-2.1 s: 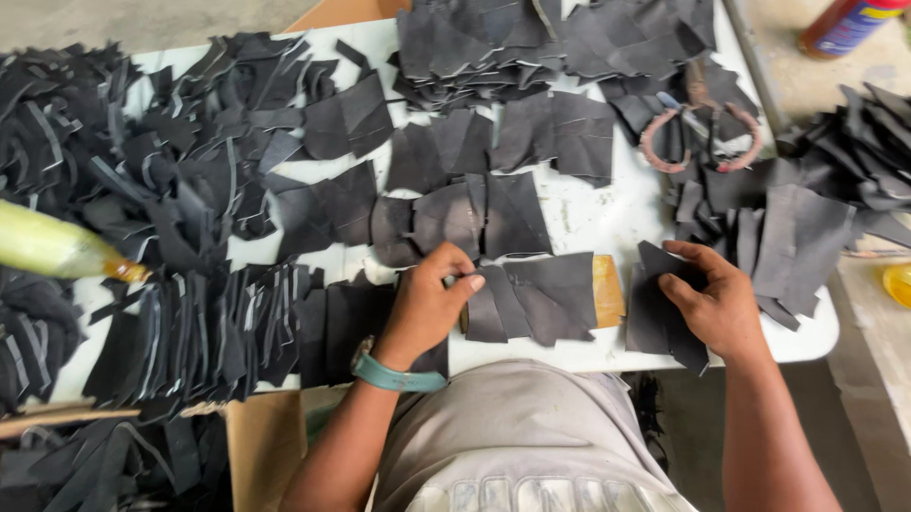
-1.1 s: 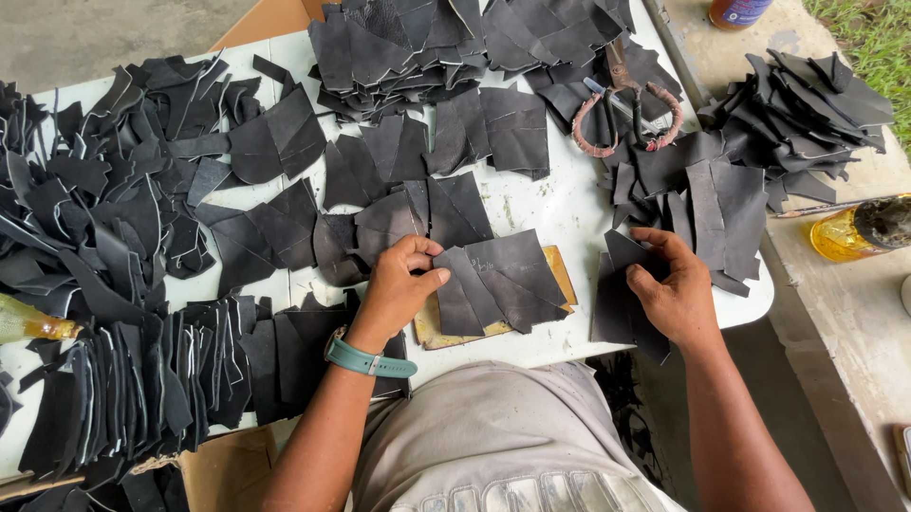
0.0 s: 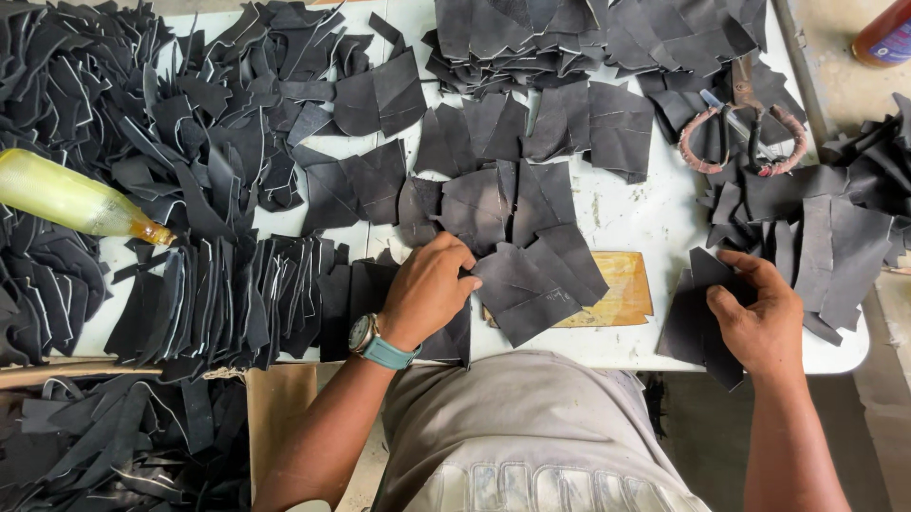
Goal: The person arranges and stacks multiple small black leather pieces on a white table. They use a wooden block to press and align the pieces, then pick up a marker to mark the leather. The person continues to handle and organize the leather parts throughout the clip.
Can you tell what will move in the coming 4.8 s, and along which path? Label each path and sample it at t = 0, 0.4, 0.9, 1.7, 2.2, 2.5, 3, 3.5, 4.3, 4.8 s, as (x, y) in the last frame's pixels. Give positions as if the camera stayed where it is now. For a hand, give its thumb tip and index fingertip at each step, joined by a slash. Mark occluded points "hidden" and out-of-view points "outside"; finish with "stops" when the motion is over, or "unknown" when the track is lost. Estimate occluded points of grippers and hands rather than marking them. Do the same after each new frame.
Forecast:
black leather patchwork panel with jagged edge: (538, 283) (566, 284) (531, 276) (559, 284) (546, 282) (546, 283) (551, 271) (574, 286) (494, 177) (521, 226)
small angular black leather piece: (697, 319) (715, 318) (793, 338) (701, 327) (728, 322) (730, 324) (704, 311) (695, 262) (761, 352) (761, 352)
yellow rectangular template block: (598, 290) (598, 290) (598, 290) (598, 290) (598, 290) (598, 290) (598, 290) (628, 281) (572, 327) (643, 214)
left hand: (478, 281)/(468, 267) (511, 267)/(514, 245) (461, 251)/(460, 247) (507, 258)/(509, 241) (484, 263)/(490, 248) (486, 266)/(490, 245) (489, 245)/(486, 232) (561, 262)/(615, 244) (440, 191)/(429, 175) (513, 237)/(516, 207)
right hand: (712, 288)/(723, 256) (713, 289)/(723, 258) (718, 298)/(732, 262) (694, 303)/(712, 258) (694, 308)/(717, 253) (691, 306)/(711, 256) (668, 303)/(692, 271) (630, 299)/(663, 248) (582, 317)/(581, 262) (629, 234)/(625, 224)

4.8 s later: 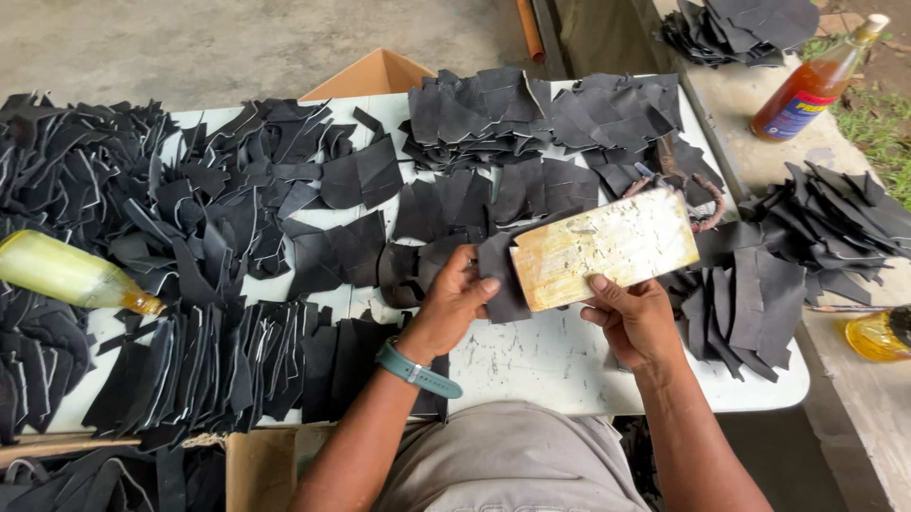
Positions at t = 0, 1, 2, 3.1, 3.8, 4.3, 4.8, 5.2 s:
black leather patchwork panel with jagged edge: (501, 270) (501, 280) (547, 277) (547, 297) (577, 295) (576, 299) (550, 309) (553, 321)
yellow rectangular template block: (604, 247) (582, 311) (552, 316) (629, 311) (661, 309) (663, 307) (641, 311) (644, 314)
left hand: (495, 281)/(496, 254) (492, 300)/(500, 278) (480, 289)/(481, 263) (493, 264)/(483, 260) (514, 311)/(506, 271) (524, 313)/(512, 269) (508, 299)/(507, 297) (513, 318)/(515, 268)
right hand: (597, 276)/(593, 268) (596, 287)/(581, 274) (594, 381)/(608, 363) (618, 320)/(610, 298) (638, 322)/(642, 304) (639, 322)/(642, 307) (620, 327)/(618, 307) (625, 326)/(624, 301)

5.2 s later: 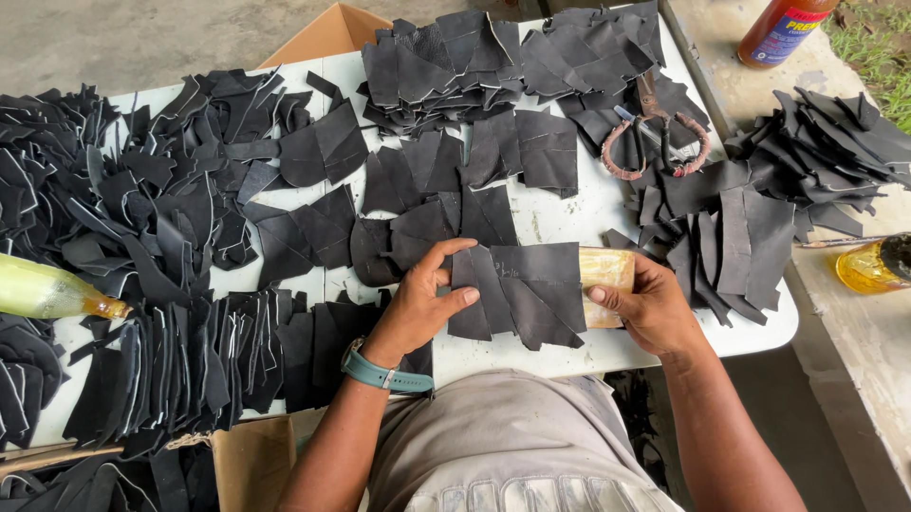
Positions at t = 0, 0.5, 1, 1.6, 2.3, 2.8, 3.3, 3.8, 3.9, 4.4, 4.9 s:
small angular black leather piece: (618, 242) (618, 242) (618, 242) (618, 242) (636, 256) (672, 236) (659, 240) (593, 270) (593, 269) (662, 281) (601, 283)
yellow rectangular template block: (604, 282) (611, 274) (614, 275) (591, 267) (567, 269) stops
left hand: (477, 294)/(475, 241) (480, 294)/(477, 247) (492, 287)/(487, 235) (465, 284)/(466, 258) (464, 291)/(462, 268) (468, 290)/(455, 268) (523, 322)/(529, 290) (540, 346)/(551, 299) stops
right hand: (595, 290)/(593, 263) (589, 286)/(599, 251) (601, 283)/(611, 249) (653, 242)/(641, 221) (651, 306)/(669, 256) (702, 287)/(703, 253) (682, 281)/(680, 255) (620, 300)/(615, 269) (622, 301)/(616, 270) (672, 256)/(639, 209) (571, 274)/(554, 233)

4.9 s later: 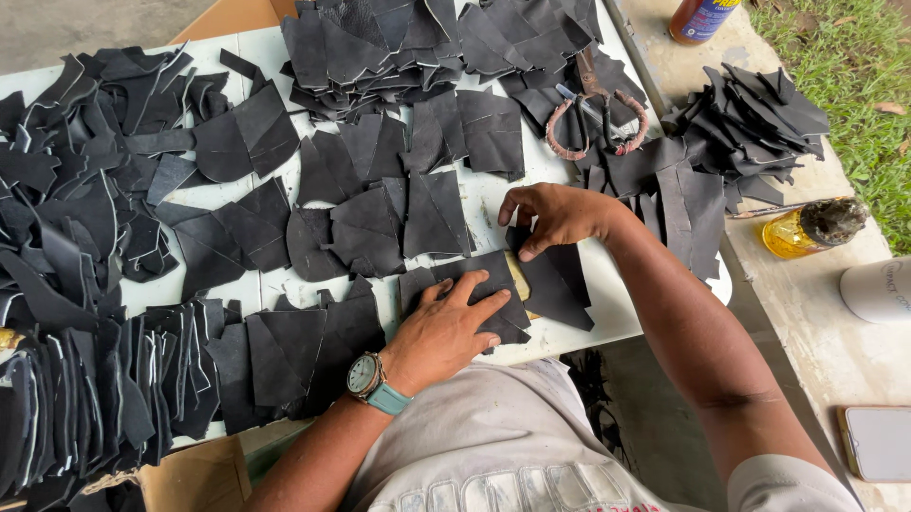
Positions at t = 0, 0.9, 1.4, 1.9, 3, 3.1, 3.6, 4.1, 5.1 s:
black leather patchwork panel with jagged edge: (467, 294) (465, 296) (467, 297) (467, 297) (472, 306) (472, 308) (466, 314) (478, 305) (500, 326)
small angular black leather piece: (554, 279) (545, 269) (538, 270) (541, 271) (593, 267) (596, 269) (606, 268) (606, 268) (601, 256)
yellow rectangular template block: (518, 279) (518, 279) (518, 279) (518, 279) (518, 279) (518, 279) (516, 302) (533, 288) (576, 274)
left hand: (496, 344)/(503, 295) (497, 346)/(504, 294) (499, 347)/(506, 295) (499, 346)/(523, 296) (461, 322)/(475, 286) (461, 315)/(469, 278) (422, 369)/(429, 339) (402, 301)/(399, 273) (516, 286)/(512, 275)
right hand: (524, 265)/(505, 222) (575, 288)/(595, 294) (572, 287)/(584, 288) (567, 279)/(570, 272) (629, 294)/(624, 264) (633, 299)/(628, 270) (593, 334)/(562, 309) (587, 334)/(585, 295) (624, 303)/(613, 267)

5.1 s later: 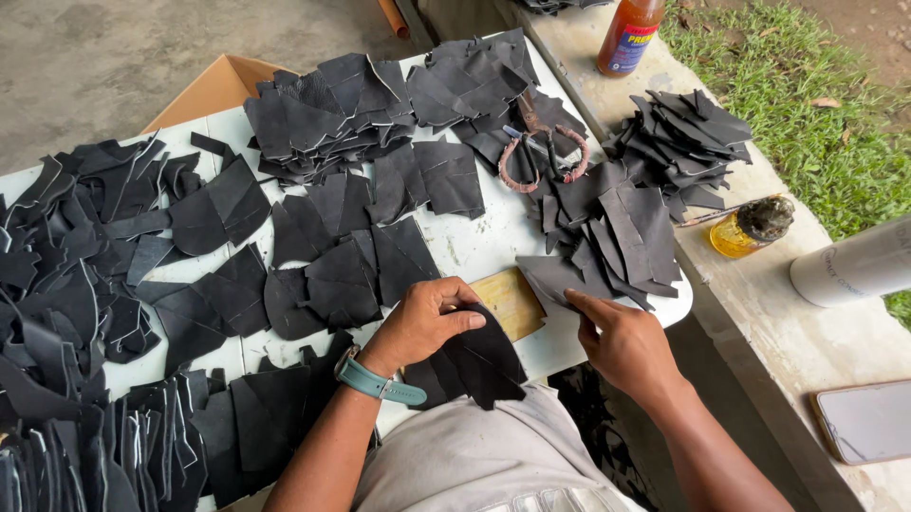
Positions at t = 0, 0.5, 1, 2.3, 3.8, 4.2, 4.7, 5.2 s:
black leather patchwork panel with jagged edge: (470, 358) (495, 350) (656, 319) (737, 357) stops
small angular black leather piece: (558, 282) (552, 342) hidden hidden hidden hidden hidden hidden
yellow rectangular template block: (508, 302) (508, 302) (508, 302) (455, 342) (507, 309) stops
wide black leather patchwork panel: (427, 179) (427, 179) (427, 179) (427, 179) (427, 179) (457, 182) (492, 136) (482, 273)
left hand: (482, 319)/(478, 309) (503, 302)/(493, 300) (498, 310)/(482, 266) (393, 284)/(370, 253) (370, 269)/(367, 243) (388, 282)/(381, 254) (426, 308)/(421, 270) (418, 270)/(428, 243)
right hand: (588, 324)/(572, 290) (569, 351)/(532, 323) (684, 316)/(676, 286) (507, 330)/(496, 301) (450, 261)/(452, 217) (487, 208)/(516, 199) (517, 164)/(554, 132) (528, 292)/(521, 236)

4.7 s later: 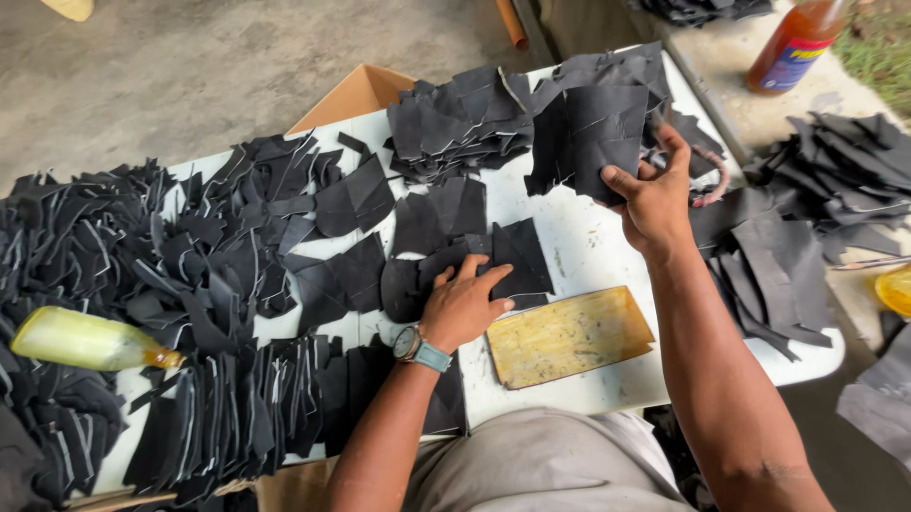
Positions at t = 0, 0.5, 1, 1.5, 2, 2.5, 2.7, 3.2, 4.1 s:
wide black leather patchwork panel: (587, 142) (566, 272) (554, 312) (522, 328) (525, 335) (520, 329) (525, 333) (522, 335) (511, 336)
narrow black leather piece: hidden hidden hidden (674, 320) (651, 322) (635, 313) stops
left hand: (508, 305)/(506, 269) (506, 262)/(517, 241) (528, 301)/(527, 276) (499, 322)/(497, 298) (489, 317)/(493, 300) (492, 332)/(500, 307) (491, 329)/(494, 296) (490, 330)/(490, 298) (473, 307)/(476, 290)
right hand: (611, 170)/(653, 139) (614, 294)/(610, 240) (594, 313)/(570, 293) (639, 339)/(679, 265) (655, 325)/(670, 281) (545, 399)/(534, 362) (595, 372)/(595, 334) (564, 386)/(560, 346) (528, 392)/(524, 378)

